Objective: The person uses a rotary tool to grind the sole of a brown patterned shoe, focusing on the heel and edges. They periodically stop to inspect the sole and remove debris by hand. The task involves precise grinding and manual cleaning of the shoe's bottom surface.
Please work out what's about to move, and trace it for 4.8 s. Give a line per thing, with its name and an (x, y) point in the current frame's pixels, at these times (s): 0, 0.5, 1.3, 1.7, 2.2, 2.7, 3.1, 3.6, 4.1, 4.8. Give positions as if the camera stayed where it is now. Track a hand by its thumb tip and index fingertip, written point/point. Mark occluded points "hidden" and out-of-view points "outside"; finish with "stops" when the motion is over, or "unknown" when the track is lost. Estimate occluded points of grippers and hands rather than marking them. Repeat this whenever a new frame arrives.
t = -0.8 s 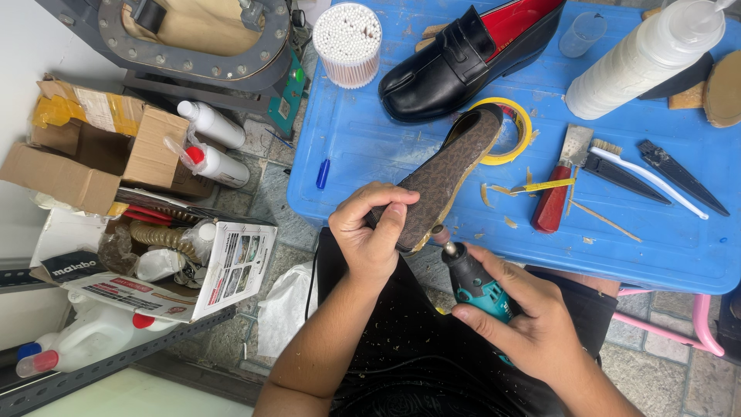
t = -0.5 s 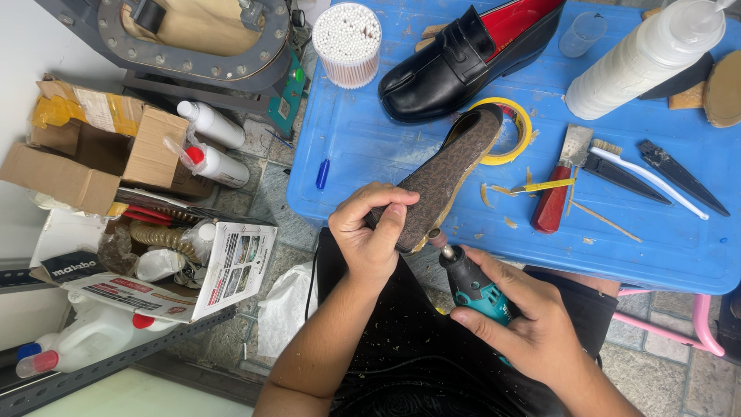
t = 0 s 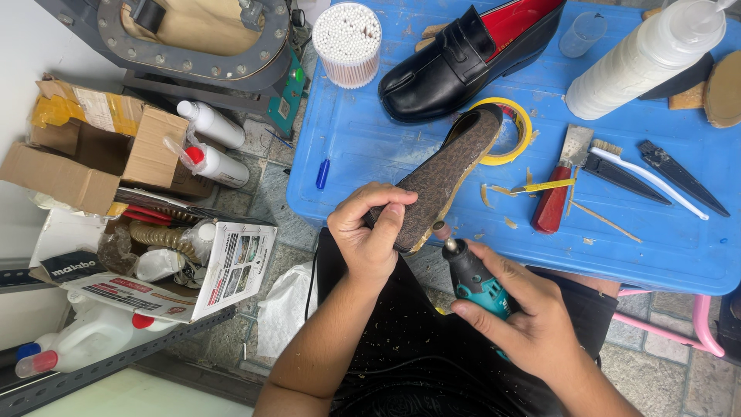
brown patterned flat shoe: (439, 177) (437, 176) (436, 176) (436, 175) (435, 178) (423, 239) (511, 325) (479, 278) (486, 273) (484, 272)
teal and black rotary tool: (477, 286) (478, 284) (469, 286) (471, 284) (467, 288) (586, 304) (612, 326) (544, 336) (539, 329) (533, 327)
left hand: (398, 202)/(406, 195) (396, 202)/(404, 195) (393, 202)/(401, 195) (392, 201)/(400, 194) (393, 202)/(401, 195) (405, 251)/(400, 230) (516, 362)/(506, 320) (471, 306)/(452, 293) (481, 291)/(465, 276) (482, 282)/(467, 269)
right hand: (457, 310)/(472, 244) (461, 309)/(474, 245) (449, 314)/(463, 247) (452, 308)/(464, 243) (447, 315)/(460, 250) (561, 332)/(593, 265) (597, 346)/(617, 285) (527, 361)/(535, 309) (522, 351)/(526, 304) (515, 349)/(518, 301)

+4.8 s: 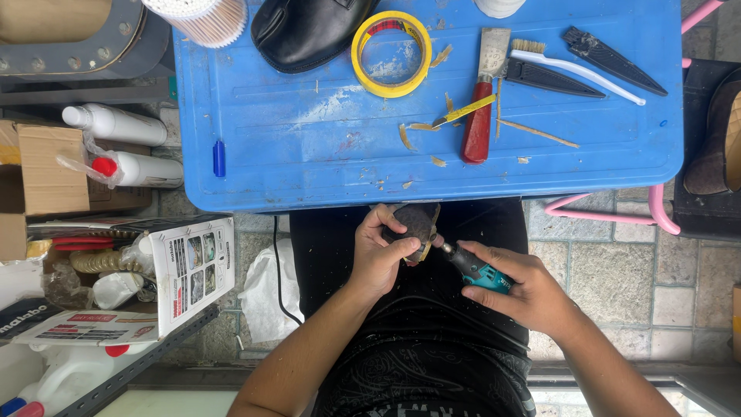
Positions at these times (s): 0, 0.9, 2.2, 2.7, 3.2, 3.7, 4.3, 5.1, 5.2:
brown patterned flat shoe: (417, 227) (402, 245) (367, 242) (365, 240) (365, 239) (366, 239) (364, 240) (363, 242) (367, 246)
teal and black rotary tool: (478, 270) (487, 264) (436, 267) (433, 266) (433, 265) (432, 264) (430, 263) (438, 267) (449, 262)
left hand: (416, 239)/(398, 229) (418, 258)/(415, 236) (370, 276)/(381, 220) (370, 274)/(380, 219) (370, 275)/(380, 219) (372, 275)/(380, 218) (372, 275)/(377, 217) (372, 277)/(377, 218) (375, 283)/(381, 222)
right hand: (464, 297)/(460, 247) (474, 290)/(470, 241) (424, 291)/(414, 241) (421, 293)/(409, 243) (420, 292)/(409, 244) (419, 290)/(412, 240) (416, 290)/(409, 239) (428, 293)/(417, 242) (436, 291)/(430, 236)

